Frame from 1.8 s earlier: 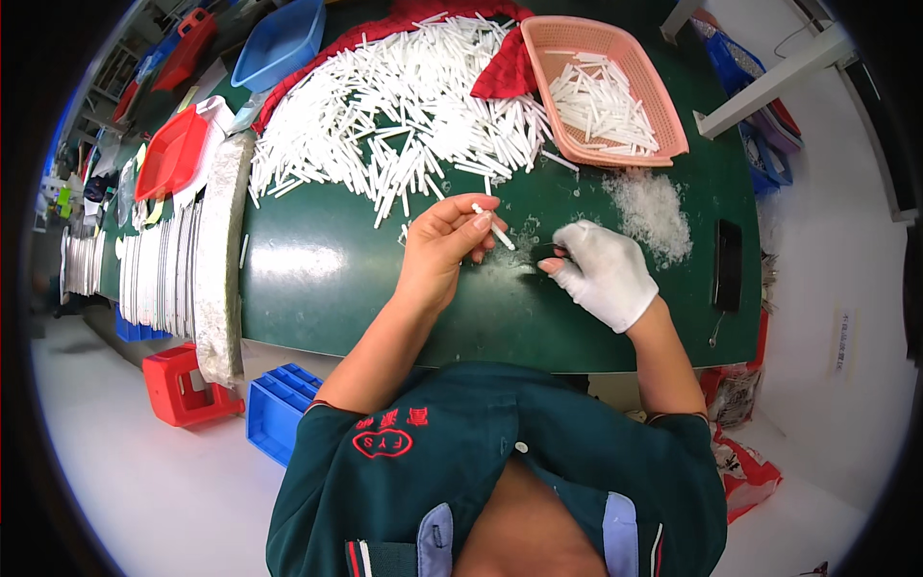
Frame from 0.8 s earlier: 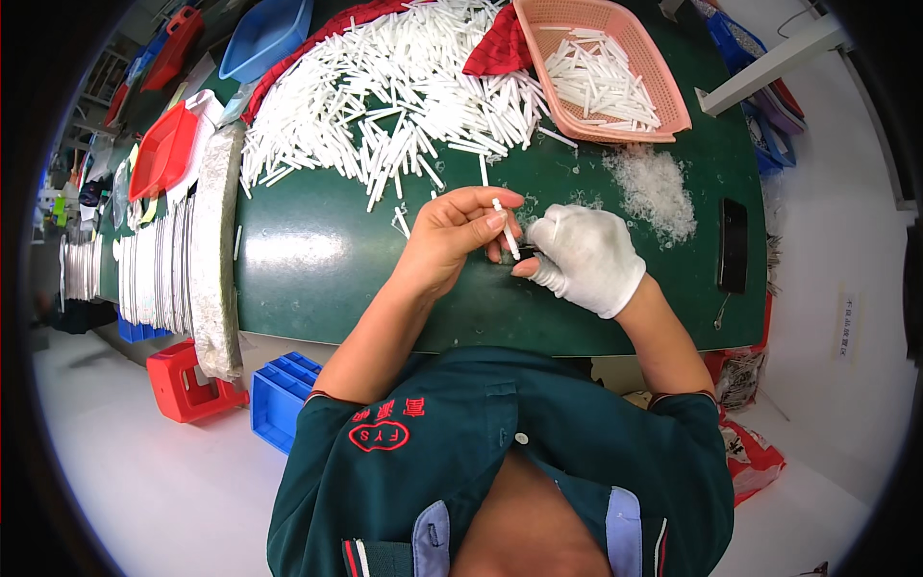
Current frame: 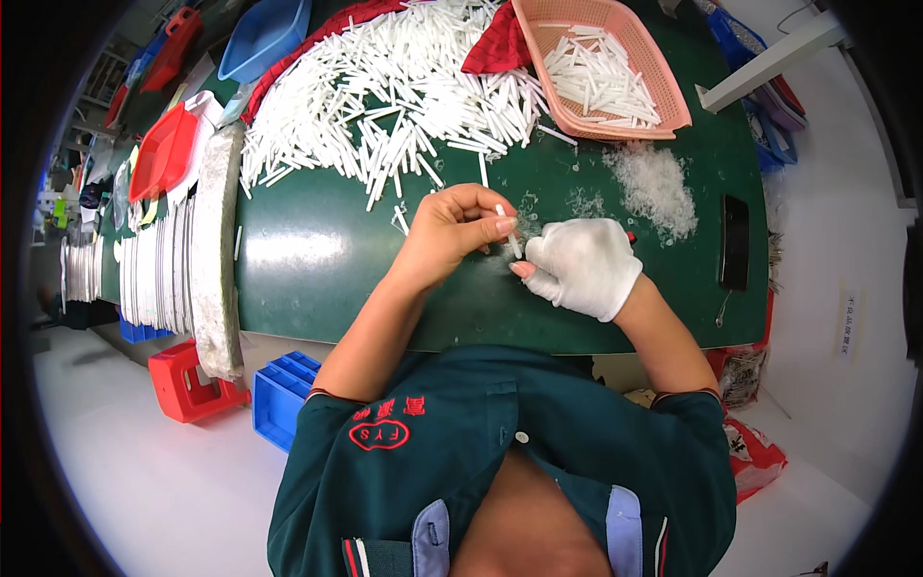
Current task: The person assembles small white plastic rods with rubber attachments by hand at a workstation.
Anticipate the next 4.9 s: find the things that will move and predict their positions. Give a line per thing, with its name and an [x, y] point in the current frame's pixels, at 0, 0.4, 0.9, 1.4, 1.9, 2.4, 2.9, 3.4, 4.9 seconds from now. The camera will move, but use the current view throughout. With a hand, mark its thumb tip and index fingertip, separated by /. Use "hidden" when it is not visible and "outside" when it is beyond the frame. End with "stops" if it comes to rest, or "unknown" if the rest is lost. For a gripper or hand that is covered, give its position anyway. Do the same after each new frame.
small white plastic rod: [509, 232] [500, 220] [507, 232] [491, 205] [505, 217] [508, 223] [492, 210] [496, 214] hidden
red-handled trimming knife: [539, 245] [547, 254] [529, 245] [545, 239] [537, 226] [535, 230] [535, 240] [537, 231] [534, 215]
left hand: [507, 221]/[507, 214] [496, 202]/[492, 203] [508, 217]/[499, 215] [480, 191]/[482, 196] [489, 206]/[494, 208] [494, 212]/[497, 212] [478, 202]/[482, 197] [488, 209]/[483, 197] [452, 225]/[460, 203]
right hand: [523, 269]/[552, 265] [528, 287]/[560, 277] [511, 266]/[545, 250] [523, 249]/[544, 244] [509, 233]/[537, 230] [508, 233]/[538, 235] [516, 248]/[539, 246] [518, 241]/[528, 233] [521, 218]/[531, 206]

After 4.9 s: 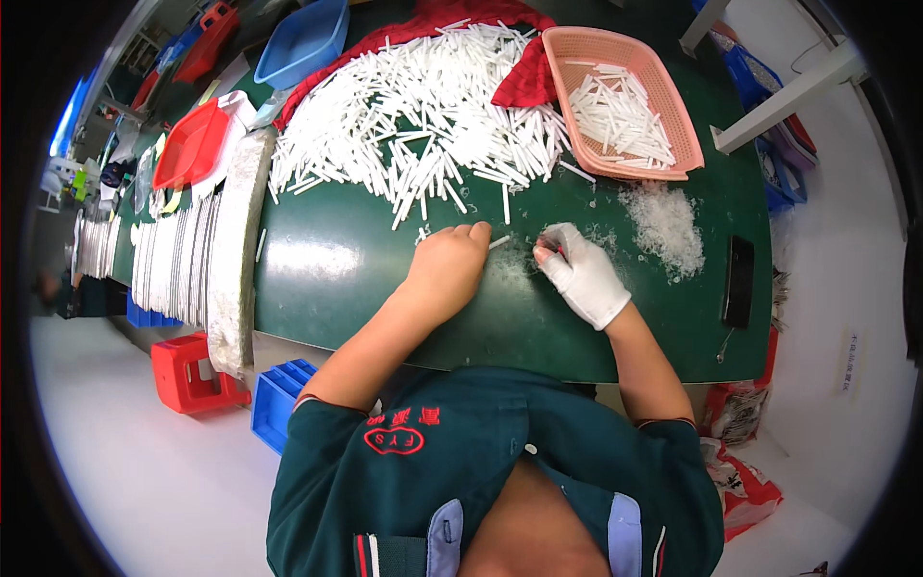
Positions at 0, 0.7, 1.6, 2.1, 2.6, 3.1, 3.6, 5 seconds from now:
small white plastic rod: [496, 244] [525, 259] [527, 265] [531, 256] [536, 261] [536, 263] [536, 265] [560, 250]
red-handled trimming knife: [551, 248] [554, 254] [549, 256] [563, 260] [574, 252] [564, 260] [562, 260] [606, 266]
left hand: [472, 251]/[482, 231] [520, 271]/[523, 253] [524, 274]/[526, 257] [527, 272]/[529, 256] [529, 276]/[532, 265] [531, 275]/[534, 260] [531, 277]/[530, 262] [521, 269]/[522, 262]
right hand: [539, 250]/[548, 239] [534, 258]/[551, 257] [534, 261]/[555, 264] [549, 263]/[567, 262] [554, 264]/[557, 252] [542, 267]/[555, 261] [543, 265]/[556, 264] [582, 236]/[585, 238]

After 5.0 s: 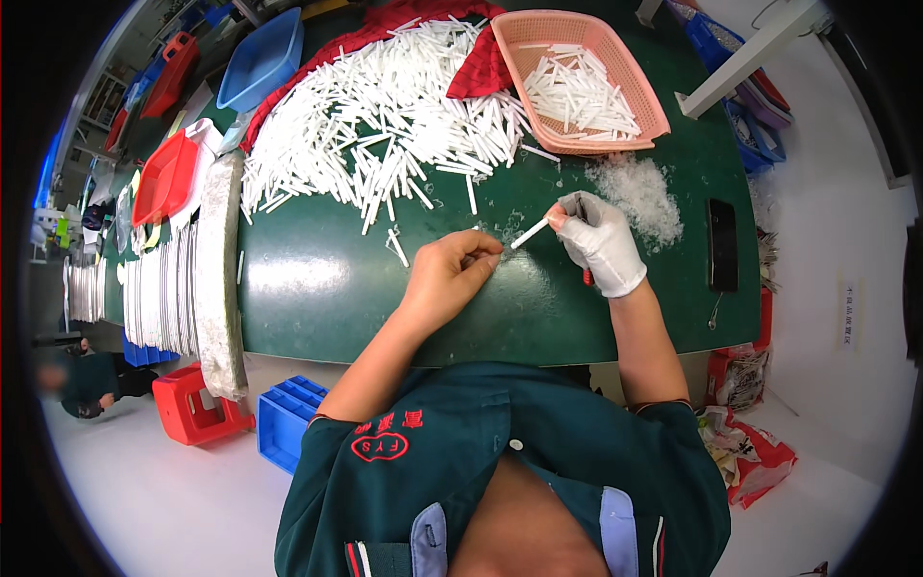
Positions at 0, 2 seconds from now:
red-handled trimming knife: [580, 242] [537, 256]
left hand: [494, 256]/[495, 249] [513, 274]/[522, 273]
right hand: [551, 214]/[555, 217] [522, 264]/[549, 264]

